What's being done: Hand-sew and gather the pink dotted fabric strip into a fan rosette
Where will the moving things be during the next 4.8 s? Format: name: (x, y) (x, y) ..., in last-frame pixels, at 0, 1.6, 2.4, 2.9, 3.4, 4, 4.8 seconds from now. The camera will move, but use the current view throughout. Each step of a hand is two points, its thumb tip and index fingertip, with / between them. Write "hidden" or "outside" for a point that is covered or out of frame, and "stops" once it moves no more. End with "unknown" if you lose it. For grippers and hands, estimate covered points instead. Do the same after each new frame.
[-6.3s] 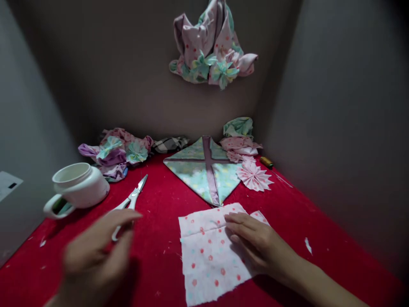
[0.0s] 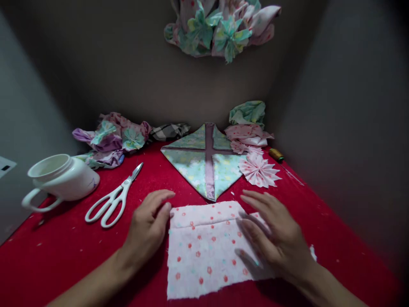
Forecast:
pink dotted fabric strip: (216, 247) hidden hidden (199, 287) (199, 288) (206, 271) (207, 266)

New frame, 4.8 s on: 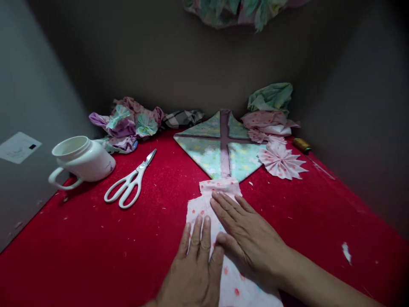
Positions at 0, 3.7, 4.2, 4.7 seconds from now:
pink dotted fabric strip: (226, 252) hidden hidden outside

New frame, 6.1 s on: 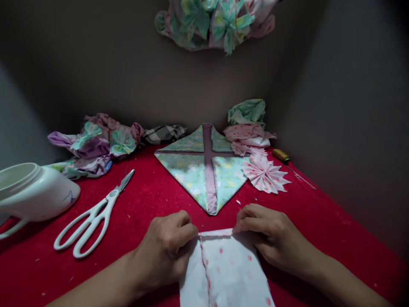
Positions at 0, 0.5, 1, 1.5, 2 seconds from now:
pink dotted fabric strip: (225, 275) (224, 274) (223, 274) (224, 283) (223, 288)
left hand: (188, 239)/(192, 247) (196, 254)/(194, 259) (194, 231)/(195, 234) (190, 245)/(198, 246) (190, 245)/(197, 251)
right hand: (248, 230)/(236, 237) (232, 234)/(245, 246) (228, 228)/(232, 225) (232, 229)/(231, 237) (241, 241)/(230, 246)

